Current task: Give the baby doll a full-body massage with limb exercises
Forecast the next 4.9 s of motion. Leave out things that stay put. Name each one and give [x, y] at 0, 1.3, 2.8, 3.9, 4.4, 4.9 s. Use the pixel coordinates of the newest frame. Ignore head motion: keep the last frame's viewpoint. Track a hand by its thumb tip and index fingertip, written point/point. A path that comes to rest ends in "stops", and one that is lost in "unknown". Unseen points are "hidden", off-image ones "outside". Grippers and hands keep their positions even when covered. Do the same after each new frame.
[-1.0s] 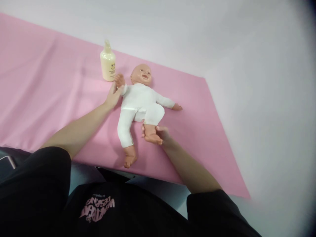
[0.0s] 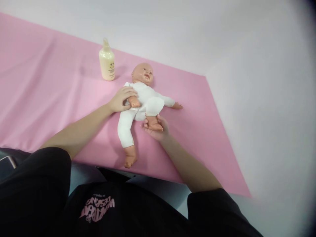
left hand: [134, 107]/[137, 98] [132, 107]/[137, 98] [105, 75]/[114, 75] [117, 82]/[114, 72] [123, 88]/[120, 73] [125, 89]/[121, 76]
right hand: [156, 114]/[148, 117] [154, 113]/[147, 114] [156, 137]/[137, 135] unknown

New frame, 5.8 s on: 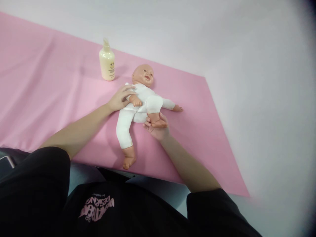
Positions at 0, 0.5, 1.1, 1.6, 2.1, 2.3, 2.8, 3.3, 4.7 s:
left hand: [135, 103]/[136, 96] [134, 104]/[136, 96] [133, 103]/[136, 95] [133, 103]/[136, 95] [128, 90]/[125, 80] [113, 77]/[111, 74] [108, 76]/[115, 77] [131, 95]/[132, 87] [109, 77]/[117, 78]
right hand: [158, 111]/[149, 115] [156, 110]/[150, 116] [156, 110]/[151, 117] [155, 110]/[150, 116] [157, 117]/[148, 119] [157, 135]/[139, 132] [154, 159]/[135, 149] [162, 124]/[146, 126] [150, 152]/[135, 147]

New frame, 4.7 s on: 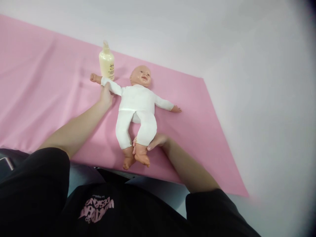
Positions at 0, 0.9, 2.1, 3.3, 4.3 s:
left hand: [109, 78]/[116, 79] [108, 82]/[106, 79] [128, 94]/[127, 87] [99, 83]/[93, 73] [126, 112]/[131, 119]
right hand: [150, 153]/[135, 148] [150, 153]/[134, 147] [154, 114]/[144, 119] [161, 113]/[154, 114] [169, 97]/[167, 95]

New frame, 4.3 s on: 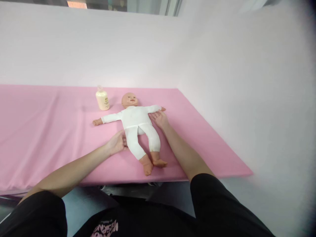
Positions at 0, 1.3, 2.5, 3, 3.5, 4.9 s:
left hand: [127, 131]/[131, 135] [105, 163]/[117, 166] [119, 139]/[126, 148] [115, 165]/[124, 163] [118, 125]/[121, 138] [125, 125]/[128, 137]
right hand: [158, 110]/[155, 109] [155, 110]/[156, 108] [148, 114]/[151, 107] [164, 109]/[163, 107] [147, 114]/[150, 108] [141, 121]/[138, 116]

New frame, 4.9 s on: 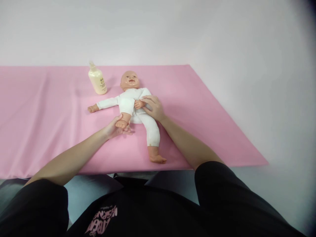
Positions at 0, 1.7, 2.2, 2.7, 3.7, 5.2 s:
right hand: [142, 106]/[139, 100] [143, 107]/[139, 102] [143, 107]/[139, 103] [143, 106]/[142, 101] [166, 91]/[171, 87] [144, 105]/[141, 100]

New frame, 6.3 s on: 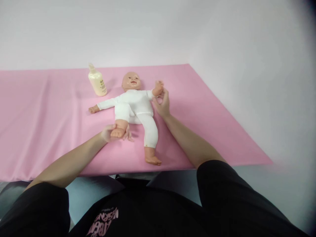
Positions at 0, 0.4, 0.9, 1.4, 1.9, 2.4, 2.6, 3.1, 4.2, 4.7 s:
right hand: [153, 97]/[158, 88] [143, 105]/[140, 100] [144, 106]/[139, 101] [144, 106]/[138, 101] [143, 106]/[138, 101] [159, 92]/[165, 84] [167, 91]/[172, 86] [167, 92]/[170, 88] [144, 104]/[142, 99] [144, 105]/[141, 100]

